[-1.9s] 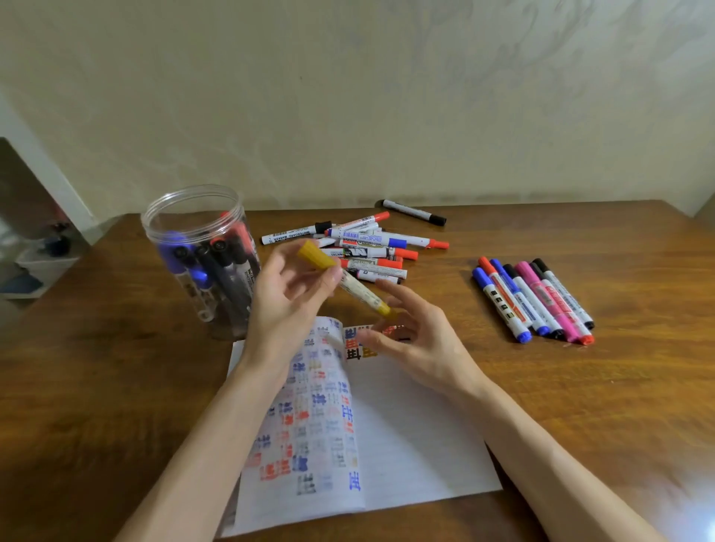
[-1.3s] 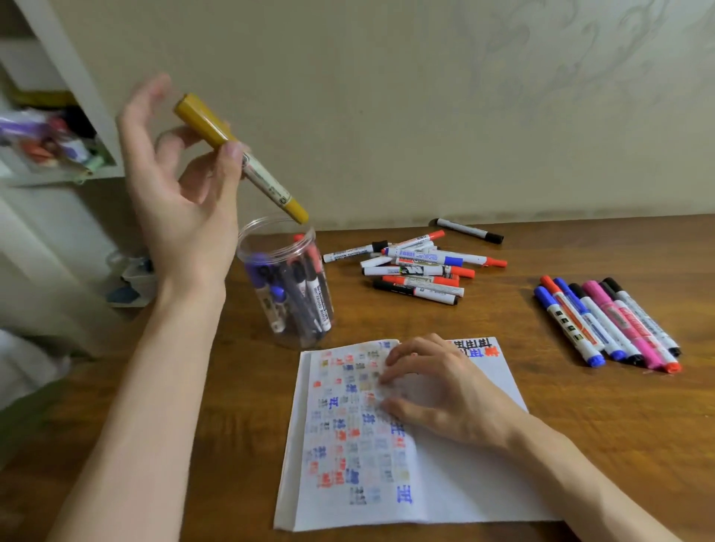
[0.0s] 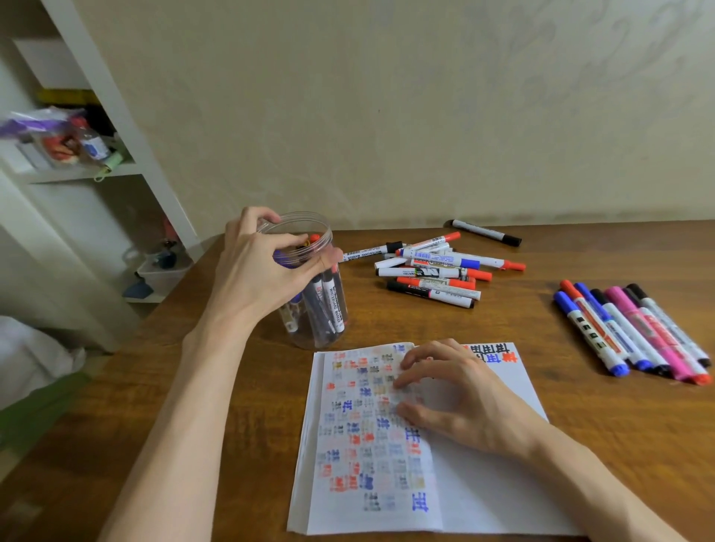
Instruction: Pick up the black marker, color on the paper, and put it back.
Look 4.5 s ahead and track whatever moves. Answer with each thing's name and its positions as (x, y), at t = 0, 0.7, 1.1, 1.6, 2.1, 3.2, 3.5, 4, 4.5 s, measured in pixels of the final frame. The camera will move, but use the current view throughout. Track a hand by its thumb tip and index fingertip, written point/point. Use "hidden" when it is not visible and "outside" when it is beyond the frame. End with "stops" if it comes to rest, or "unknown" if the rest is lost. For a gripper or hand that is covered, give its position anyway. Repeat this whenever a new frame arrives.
black-capped marker: (431, 294) (431, 294) (446, 304) (498, 316) (492, 324) (561, 298) (519, 318) (506, 329) (504, 328)
left hand: (339, 252)/(308, 238) (443, 305)/(442, 270) (435, 301)/(436, 286) (467, 340)/(467, 307) (444, 336)/(450, 335) (413, 322)/(424, 339) (411, 330)/(418, 338) (416, 334)/(414, 338) (419, 333)/(416, 331)
right hand: (399, 410)/(394, 388) (463, 348)/(452, 331) (499, 325)/(496, 304) (504, 292)/(496, 316) (476, 309)/(473, 341) (516, 289)/(508, 322) (483, 317)/(481, 335) (472, 340)/(472, 351) (472, 340)/(475, 350)

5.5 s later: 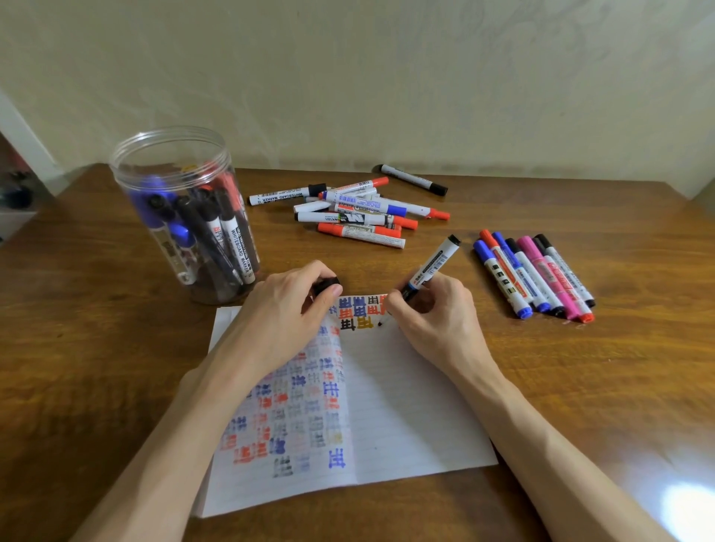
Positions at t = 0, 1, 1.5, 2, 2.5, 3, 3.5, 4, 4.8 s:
black-capped marker: (426, 274) (428, 273) (429, 271) (430, 270) (436, 266) (408, 274) (394, 277) (364, 311) (396, 283)
left hand: (339, 285)/(337, 279) (341, 287)/(337, 278) (341, 288)/(338, 279) (342, 289)/(339, 279) (350, 301)/(355, 272) (349, 292)/(352, 270) (340, 275)/(349, 252) (309, 232)/(361, 247) (356, 272)/(349, 233)
right hand: (392, 291)/(396, 303) (391, 290)/(394, 302) (394, 291)/(397, 302) (396, 289)/(403, 301) (402, 266)/(400, 275) (390, 268)/(383, 271) (403, 283)/(396, 277) (365, 320)/(356, 307) (399, 288)/(395, 275)

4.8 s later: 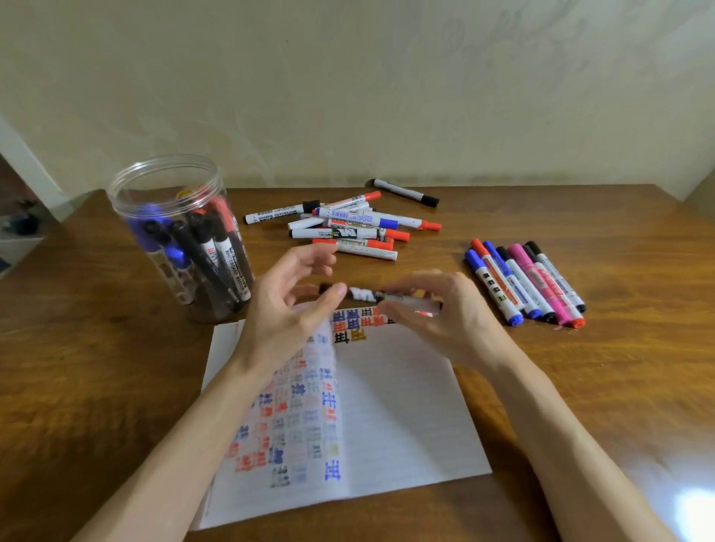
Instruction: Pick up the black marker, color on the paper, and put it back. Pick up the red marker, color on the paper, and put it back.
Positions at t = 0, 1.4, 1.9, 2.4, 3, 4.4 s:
black-capped marker: (380, 297) (464, 294) stops
red marker: (357, 249) (352, 249) (362, 292) (390, 292) (401, 294) (402, 293)
left hand: (344, 287)/(336, 250) (346, 317)/(332, 279) (329, 298)/(325, 256) (360, 315)/(358, 297) (359, 308)/(373, 307) (366, 311)/(367, 330)
right hand: (387, 300)/(384, 288) (375, 260)/(383, 239) (394, 282)/(391, 275) (381, 283)/(376, 300) (380, 298)/(373, 299) (383, 288)/(378, 308)

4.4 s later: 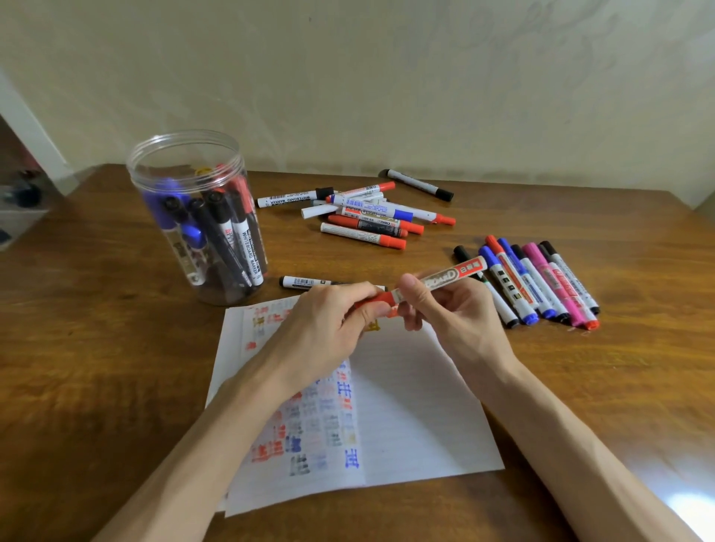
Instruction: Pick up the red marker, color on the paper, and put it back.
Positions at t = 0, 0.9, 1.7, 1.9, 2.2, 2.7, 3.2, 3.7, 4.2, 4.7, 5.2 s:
red marker: (425, 285) (433, 283) (438, 284) (432, 286) (435, 285) (435, 284) (429, 287) (431, 286) (435, 285) (450, 276) (409, 286)
left hand: (387, 301)/(386, 320) (362, 295)/(363, 286) (364, 296)/(362, 286) (362, 298)/(361, 286) (362, 297)/(360, 285) (362, 296)/(360, 284) (362, 298)/(360, 285) (362, 298)/(360, 285) (360, 296)/(361, 279) (364, 308)/(370, 279) (366, 299)/(369, 278)
right hand: (406, 279)/(398, 298) (400, 291)/(404, 300) (406, 293)/(411, 302) (399, 295)/(405, 305) (402, 296)/(408, 304) (403, 296)/(409, 304) (396, 295)/(402, 302) (398, 294)/(404, 303) (402, 296)/(408, 304) (419, 279)/(419, 278) (416, 272)/(397, 280)

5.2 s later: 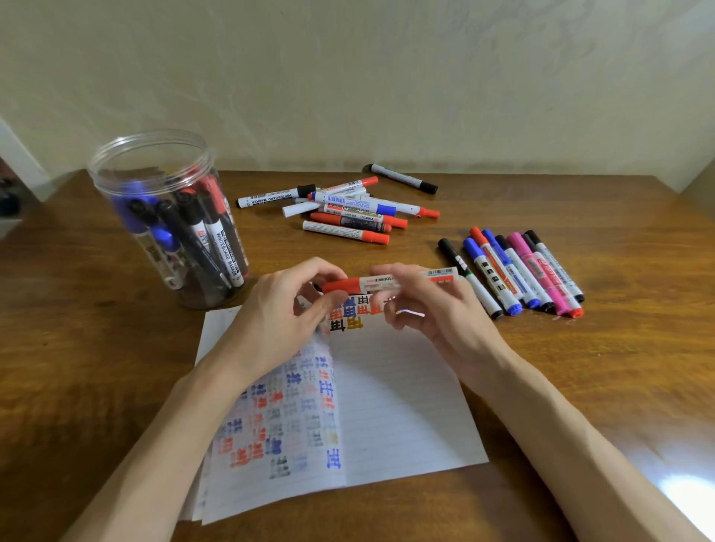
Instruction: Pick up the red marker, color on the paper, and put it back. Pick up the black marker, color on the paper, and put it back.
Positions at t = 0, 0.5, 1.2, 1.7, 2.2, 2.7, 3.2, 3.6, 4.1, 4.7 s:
red marker: (389, 282) (385, 290) (390, 295) (381, 297) (445, 278) (466, 271) (475, 273) (474, 275) (473, 279) (471, 284)
black marker with white cap: (343, 288) (343, 288) (343, 288) (343, 288) (343, 288) (343, 288) (343, 288) (337, 288) (378, 272) (397, 255)
left hand: (345, 297)/(348, 275) (343, 292)/(350, 271) (342, 293)/(355, 278) (348, 288)/(353, 247) (332, 278)/(336, 246) (330, 280)/(337, 254) (316, 284)/(319, 255) (290, 287)/(300, 262) (337, 266)/(329, 227) (379, 311)/(372, 266)
right hand: (394, 268)/(377, 276) (392, 299)/(388, 287) (396, 303)/(390, 293) (383, 305)/(380, 283) (438, 284)/(445, 270) (462, 273)/(463, 246) (462, 270)/(465, 246) (413, 281)/(412, 259) (387, 278)/(393, 260) (378, 277)/(372, 285)

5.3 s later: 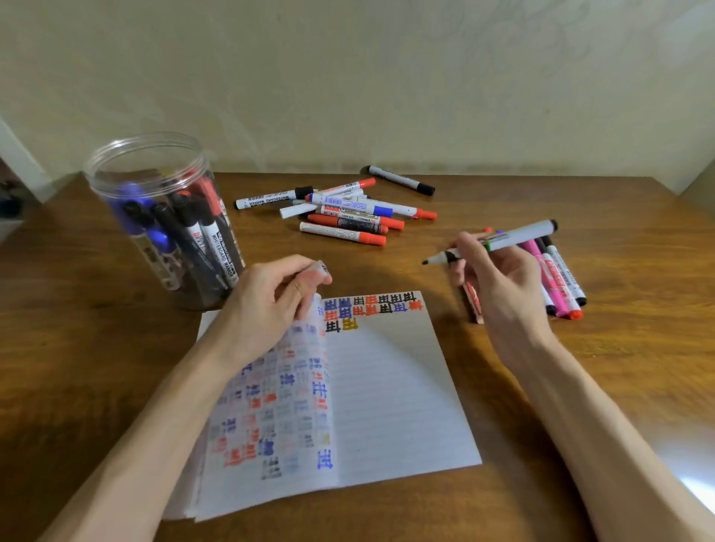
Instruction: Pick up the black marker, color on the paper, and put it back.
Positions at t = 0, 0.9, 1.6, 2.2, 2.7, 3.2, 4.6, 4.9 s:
black marker with white cap: (492, 242) (410, 277) (416, 276) (417, 275) (411, 279) (412, 280) (424, 270) (393, 280)
left hand: (324, 269)/(335, 289) (335, 286)/(338, 281) (334, 289)/(337, 281) (335, 290)/(336, 280) (334, 289)/(336, 279) (335, 289)/(336, 280) (344, 304)/(349, 275) (348, 303)/(351, 285)
right hand: (459, 234)/(448, 271) (378, 290)/(381, 307) (384, 289)/(386, 305) (384, 291)/(390, 305) (376, 290)/(378, 304) (378, 295)/(380, 312) (396, 271)/(393, 274) (375, 289)/(376, 281)

